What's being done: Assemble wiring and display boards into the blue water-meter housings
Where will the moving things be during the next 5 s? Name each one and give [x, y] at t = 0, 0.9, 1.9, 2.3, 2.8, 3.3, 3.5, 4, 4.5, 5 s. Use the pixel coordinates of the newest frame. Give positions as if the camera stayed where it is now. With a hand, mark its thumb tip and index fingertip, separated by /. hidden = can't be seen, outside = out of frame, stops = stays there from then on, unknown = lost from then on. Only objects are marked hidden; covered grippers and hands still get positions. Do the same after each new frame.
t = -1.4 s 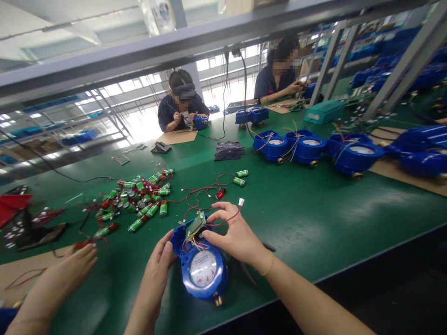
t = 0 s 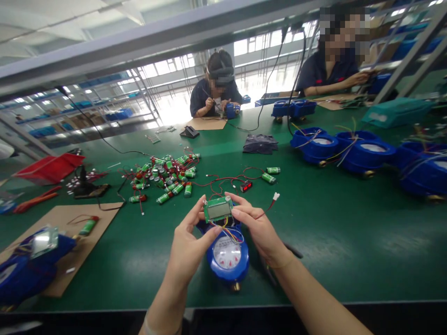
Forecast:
green LCD display board with wires: [219, 209] [220, 215] [219, 217] [219, 217] [218, 216] [207, 208] [212, 211] [219, 217] stops
left hand: [221, 226]/[203, 196] [221, 230]/[202, 200] [216, 231]/[200, 203] [217, 231]/[199, 202] [219, 224]/[198, 195] [210, 212]/[195, 199] [212, 214]/[200, 202] [222, 216]/[211, 202] [218, 214]/[206, 197] [207, 197]/[206, 204]
right hand: [231, 209]/[225, 215] [235, 218]/[227, 225] [235, 217]/[223, 222] [236, 216]/[225, 227] [234, 217]/[227, 229] [249, 203]/[247, 208] [262, 197]/[258, 199] [256, 193]/[253, 198] [254, 191]/[251, 198] [226, 195]/[233, 204]

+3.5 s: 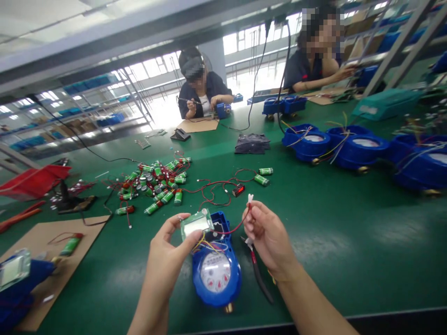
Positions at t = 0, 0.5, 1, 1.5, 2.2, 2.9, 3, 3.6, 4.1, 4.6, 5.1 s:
green LCD display board with wires: [196, 226] [208, 229] [206, 228] [209, 226] [207, 226] [206, 226] [206, 226] [206, 225] [204, 223] [202, 223] [201, 224]
left hand: [197, 228]/[186, 214] [209, 229]/[199, 212] [205, 227]/[194, 206] [196, 206]/[196, 213] [212, 198]/[216, 204] [215, 198]/[215, 206] [215, 199]/[213, 208] [208, 195]/[214, 198] [185, 231]/[198, 227] [185, 233]/[196, 239] [190, 232]/[196, 233]
right hand: [250, 208]/[246, 208] [245, 202]/[242, 206] [241, 201]/[239, 206] [213, 205]/[222, 213] [209, 202]/[214, 214] [209, 205]/[214, 218] [210, 205]/[217, 217] [213, 199]/[216, 216] [223, 220]/[221, 212] [219, 220]/[217, 225] [219, 221]/[218, 226]

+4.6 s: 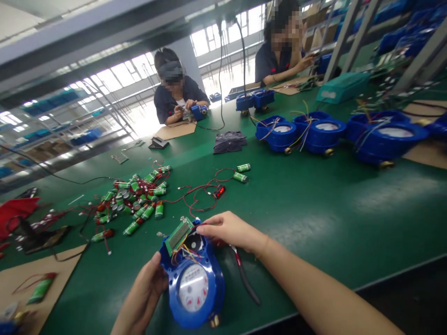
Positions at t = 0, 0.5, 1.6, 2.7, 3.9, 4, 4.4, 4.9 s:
left hand: [163, 250]/[178, 252] [165, 248]/[177, 246] [160, 249]/[176, 243] [159, 249]/[175, 241] [158, 250]/[176, 244] [158, 249]/[175, 242] [159, 249]/[179, 245] [159, 250]/[178, 245]

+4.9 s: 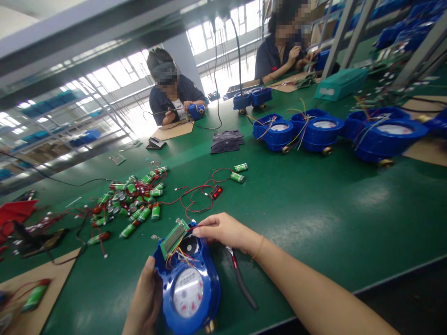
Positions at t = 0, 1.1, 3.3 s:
blue water-meter housing with white dial: [187, 283] [187, 283] [188, 271]
left hand: [154, 253]/[174, 247] [154, 252]/[172, 245] [165, 255]/[179, 242]

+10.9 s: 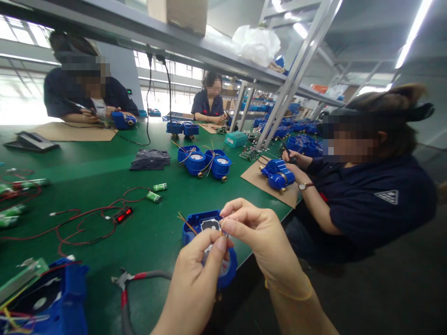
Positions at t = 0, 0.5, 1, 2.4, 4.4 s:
left hand: [226, 235]/[231, 255] [223, 244]/[226, 266] [213, 243]/[220, 266] [214, 249]/[214, 276] [217, 258]/[218, 284]
right hand: [220, 223]/[225, 233] [239, 216]/[244, 224] [224, 251]/[225, 239] [215, 258]/[222, 258] [216, 267]/[224, 258]

